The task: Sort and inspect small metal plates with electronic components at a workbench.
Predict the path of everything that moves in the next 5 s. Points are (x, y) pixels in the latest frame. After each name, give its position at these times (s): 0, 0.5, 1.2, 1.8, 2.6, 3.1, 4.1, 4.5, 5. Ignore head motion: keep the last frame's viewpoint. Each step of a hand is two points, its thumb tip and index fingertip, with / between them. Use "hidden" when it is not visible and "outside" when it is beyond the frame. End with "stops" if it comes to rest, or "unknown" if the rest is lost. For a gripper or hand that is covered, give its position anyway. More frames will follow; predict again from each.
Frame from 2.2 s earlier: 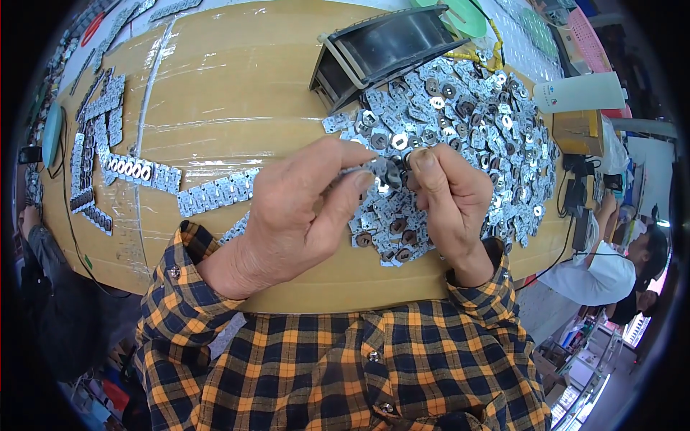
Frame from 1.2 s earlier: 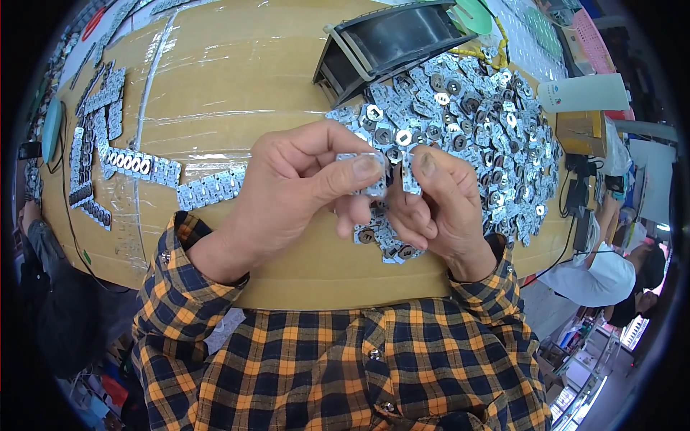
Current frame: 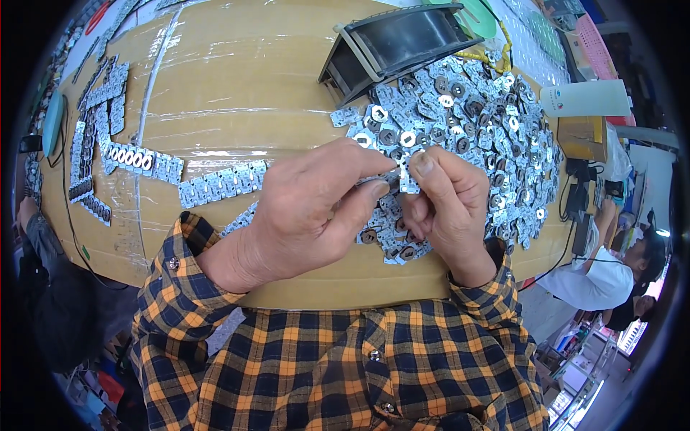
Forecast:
short blue circuit board strip: (373, 180) (372, 158) (380, 177) (385, 188) (372, 164) (380, 173) (387, 188) (390, 193) (379, 164)
small blue circuit plate: (409, 175) (406, 139) hidden hidden hidden hidden hidden hidden hidden
small blue circuit plate: hidden hidden hidden hidden (414, 165) (404, 181) (412, 163) (409, 174) hidden
left hand: (369, 182)/(389, 165) (368, 167)/(384, 142) (372, 188)/(380, 172) (378, 190)/(385, 177) (375, 171)/(389, 148) (370, 182)/(386, 157) (379, 209)/(402, 196) (377, 200)/(395, 164) (370, 177)/(378, 146)
right hand: (424, 157)/(417, 195) (429, 146)/(426, 167) (403, 186)/(401, 205) (421, 177)/(413, 208) (431, 148)/(424, 193) (420, 168)/(416, 206) (431, 148)/(425, 189) (427, 157)/(423, 197) (435, 138)/(425, 171)

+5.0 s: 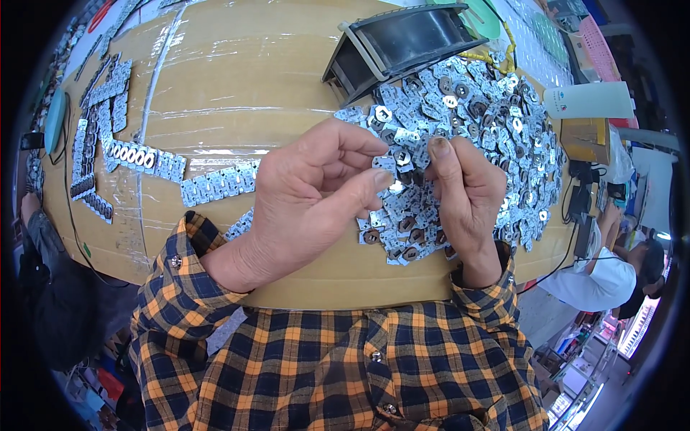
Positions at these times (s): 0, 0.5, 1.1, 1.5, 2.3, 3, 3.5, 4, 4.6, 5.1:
short blue circuit board strip: (385, 167) (410, 188) (416, 199) (406, 194) (410, 188) (410, 190) hidden hidden hidden hidden
long blue circuit board strip: (223, 183) (223, 183) (223, 183) (223, 183) (223, 183) (223, 183) (223, 183) (241, 188) (297, 241) (352, 242)
left hand: (375, 180)/(383, 148) (404, 193)/(410, 176) (410, 189)/(417, 184) (390, 193)/(406, 186) (395, 208)/(398, 167) (398, 221)/(406, 161) (224, 80)/(209, 49) (238, 172)/(238, 142) (305, 211)/(301, 179) (353, 234)/(356, 205)
right hand: (440, 141)/(430, 174) (458, 157)/(458, 194) (429, 183)/(429, 215) (423, 173)/(412, 212) (430, 164)/(424, 208) (436, 158)/(430, 194) (361, 240)/(347, 252) (354, 180)/(354, 185) (390, 195)/(376, 220) (403, 216)/(398, 239)

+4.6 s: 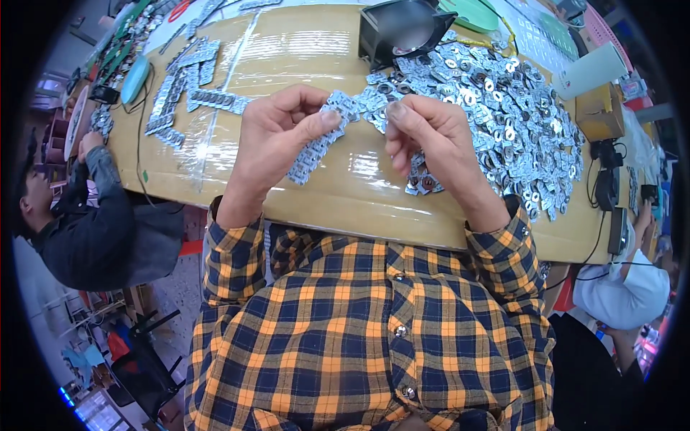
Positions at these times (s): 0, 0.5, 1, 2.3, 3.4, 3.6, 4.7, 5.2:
long blue circuit board strip: (326, 127) (364, 129) (371, 133) (392, 122) hidden hidden (378, 122) (386, 112)
left hand: (336, 117)/(336, 103) (369, 137)/(373, 121) (370, 144)/(377, 135) (399, 121)/(398, 127) (389, 108)/(405, 88) (389, 114)/(406, 95) (389, 128)/(390, 128) (408, 118)/(407, 111)
right hand: (395, 109)/(389, 138) (405, 123)/(406, 152) (408, 133)/(421, 160) (423, 114)/(414, 136) (431, 106)/(424, 128) (433, 104)/(426, 127) (426, 118)/(429, 146) (433, 101)/(433, 136)

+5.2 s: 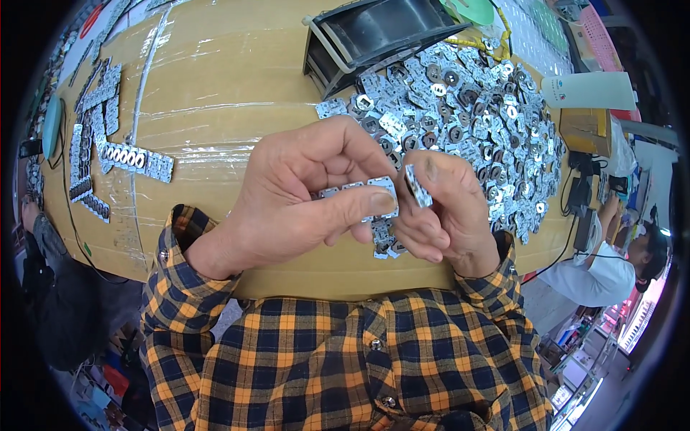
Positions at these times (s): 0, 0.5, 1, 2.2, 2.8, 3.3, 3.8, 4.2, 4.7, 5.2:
long blue circuit board strip: (358, 199) (382, 174) (370, 166) (356, 171) (360, 191) (361, 180) hidden hidden hidden (374, 175)
left hand: (388, 200)/(384, 177) (368, 179)/(390, 155) (368, 173)/(383, 149) (372, 170)/(387, 153) (386, 198)/(396, 178) (398, 193)/(383, 190) (368, 176)/(392, 152) (369, 180)/(396, 156) (378, 194)/(400, 177) (377, 175)/(394, 162)
right hand: (422, 165)/(417, 213) (422, 154)/(420, 194) (421, 160)/(420, 197) (424, 153)/(421, 180) (417, 177)/(409, 204) (434, 147)/(420, 191) (428, 154)/(426, 186) (426, 161)/(424, 191) (433, 149)/(429, 184) (430, 162)/(418, 194)

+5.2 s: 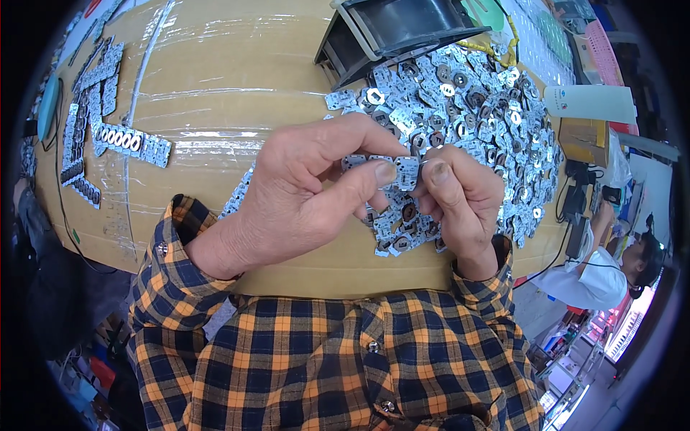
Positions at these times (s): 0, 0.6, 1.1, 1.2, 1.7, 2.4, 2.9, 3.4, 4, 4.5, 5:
long blue circuit board strip: (381, 170) (400, 173) (371, 159) (378, 157) (381, 154) (386, 151) (389, 167) (396, 177) (406, 171) (402, 174) (410, 186)
small blue circuit plate: hidden hidden hidden hidden hidden hidden hidden (427, 183) (418, 179) (423, 169) hidden
left hand: (385, 171)/(402, 158) (400, 180)/(406, 175) (379, 173)/(388, 158) (376, 168)/(390, 144) (374, 170)/(401, 148) (383, 167)/(398, 139) (389, 170)/(393, 148) (396, 178)/(404, 170) (376, 169)/(402, 151) (386, 182)/(405, 163) (399, 183)/(412, 169)
right hand: (439, 160)/(422, 193) (433, 172)/(424, 191) (435, 147)/(422, 183) (435, 148)/(422, 182) (427, 162)/(415, 191) (447, 143)/(435, 174) (425, 160)/(415, 188) (445, 163)/(430, 205) (435, 155)/(429, 195) (440, 145)/(428, 183) (428, 171)/(412, 196)

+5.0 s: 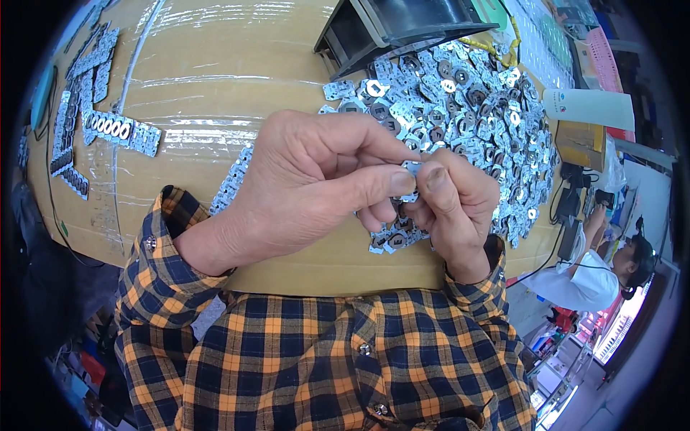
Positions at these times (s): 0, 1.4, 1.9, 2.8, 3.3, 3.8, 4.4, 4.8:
long blue circuit board strip: (232, 181) (232, 181) (307, 152) (341, 207) (377, 196) (372, 160) (398, 158) (398, 147)
small blue circuit plate: hidden hidden hidden hidden hidden (430, 159) (417, 166) (426, 167)
left hand: (399, 178)/(412, 163) (251, 169)/(239, 134) (299, 144)/(296, 134) (252, 187)/(275, 167) (374, 199)/(368, 182) (386, 167)/(390, 158) (364, 166)/(388, 142) (369, 161)/(384, 139)
right hand: (429, 166)/(411, 192) (485, 137)/(463, 162) (405, 199)/(396, 220) (423, 189)/(403, 215) (411, 182)/(409, 197) (443, 145)/(431, 182) (428, 157)/(418, 182) (442, 153)/(429, 182)

